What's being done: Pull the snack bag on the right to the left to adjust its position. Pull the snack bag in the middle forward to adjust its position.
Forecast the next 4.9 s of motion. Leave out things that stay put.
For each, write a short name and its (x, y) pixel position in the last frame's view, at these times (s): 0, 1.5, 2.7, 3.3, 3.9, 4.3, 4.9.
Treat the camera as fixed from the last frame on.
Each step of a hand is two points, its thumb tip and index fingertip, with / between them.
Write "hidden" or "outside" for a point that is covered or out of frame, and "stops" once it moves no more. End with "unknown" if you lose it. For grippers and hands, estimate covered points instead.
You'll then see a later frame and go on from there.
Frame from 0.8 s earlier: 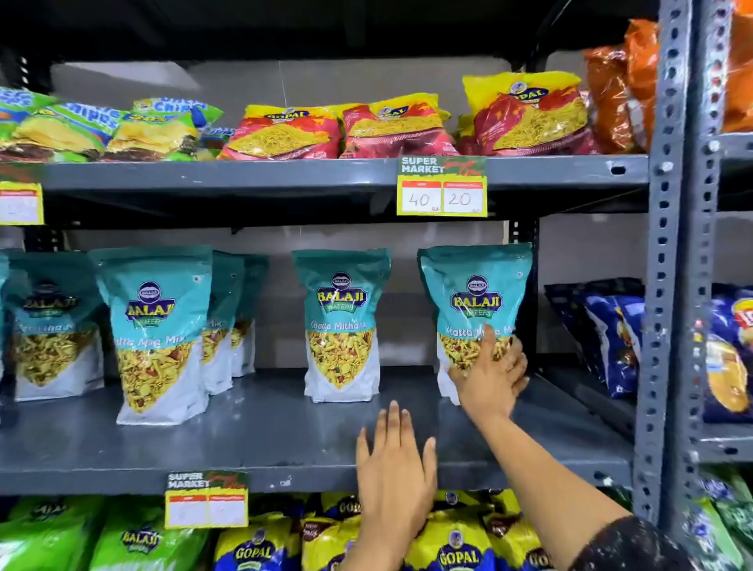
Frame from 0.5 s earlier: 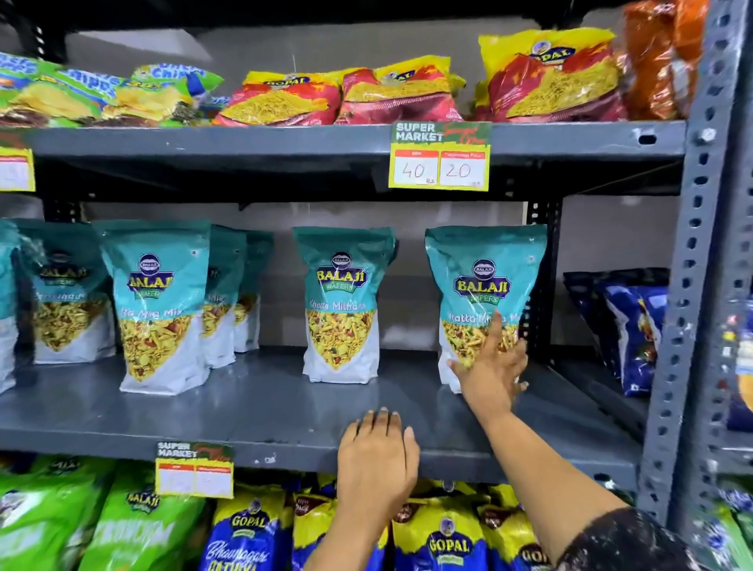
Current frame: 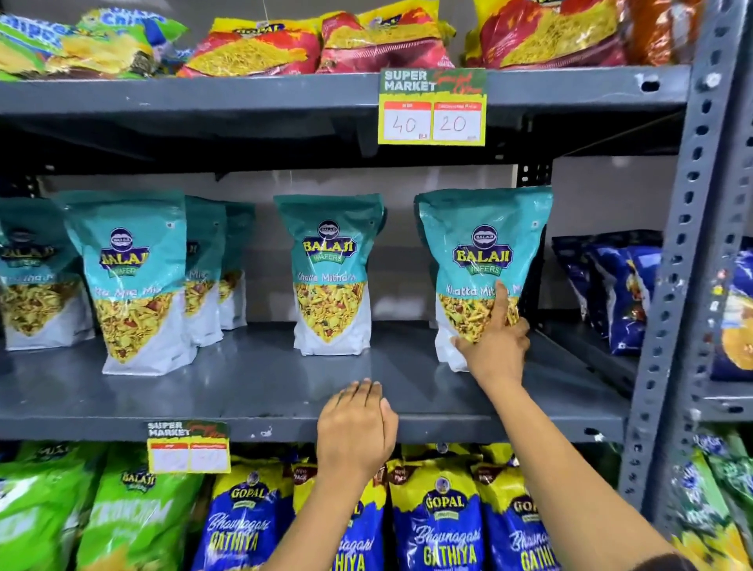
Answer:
teal Balaji Khatta Mitha snack bag: (482, 278) (518, 289) stops
teal Balaji Khatta Mitha snack bag: (331, 274) (331, 274) (326, 278) (305, 295) (289, 298) (302, 294) (313, 290)
left hand: (381, 402)/(375, 397) (244, 391)/(231, 416) (207, 394)/(220, 392) (208, 396)/(218, 400) stops
right hand: (455, 337)/(503, 284) (318, 335)/(361, 280) (294, 348)/(362, 300) (262, 387)/(350, 322) (243, 383)/(286, 306) (257, 380)/(282, 311) (270, 369)/(295, 308)

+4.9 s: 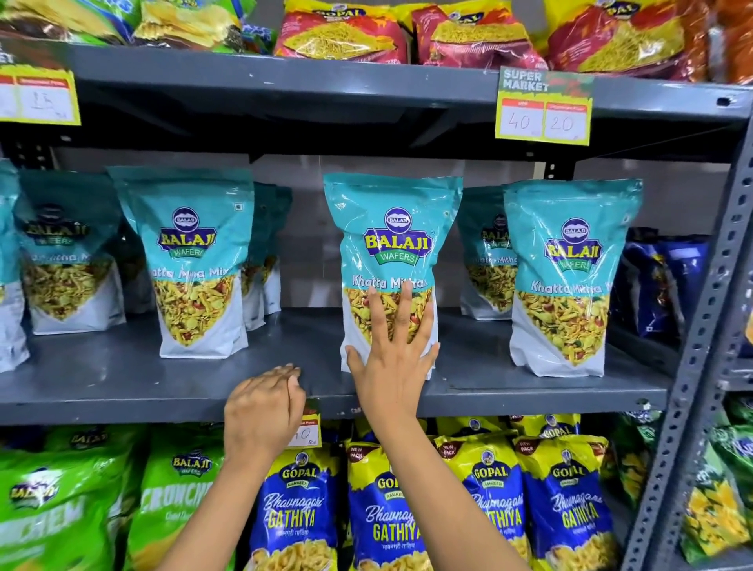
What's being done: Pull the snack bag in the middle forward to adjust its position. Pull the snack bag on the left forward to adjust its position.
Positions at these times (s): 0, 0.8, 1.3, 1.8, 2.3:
left hand: (293, 378)/(294, 381) (87, 370)/(102, 373) (82, 370)/(99, 370) (81, 374)/(97, 373) (81, 376)/(99, 376)
right hand: (350, 350)/(380, 291) (158, 322)/(195, 256) (165, 329)/(178, 264) (142, 346)/(155, 273) (142, 350)/(154, 275)

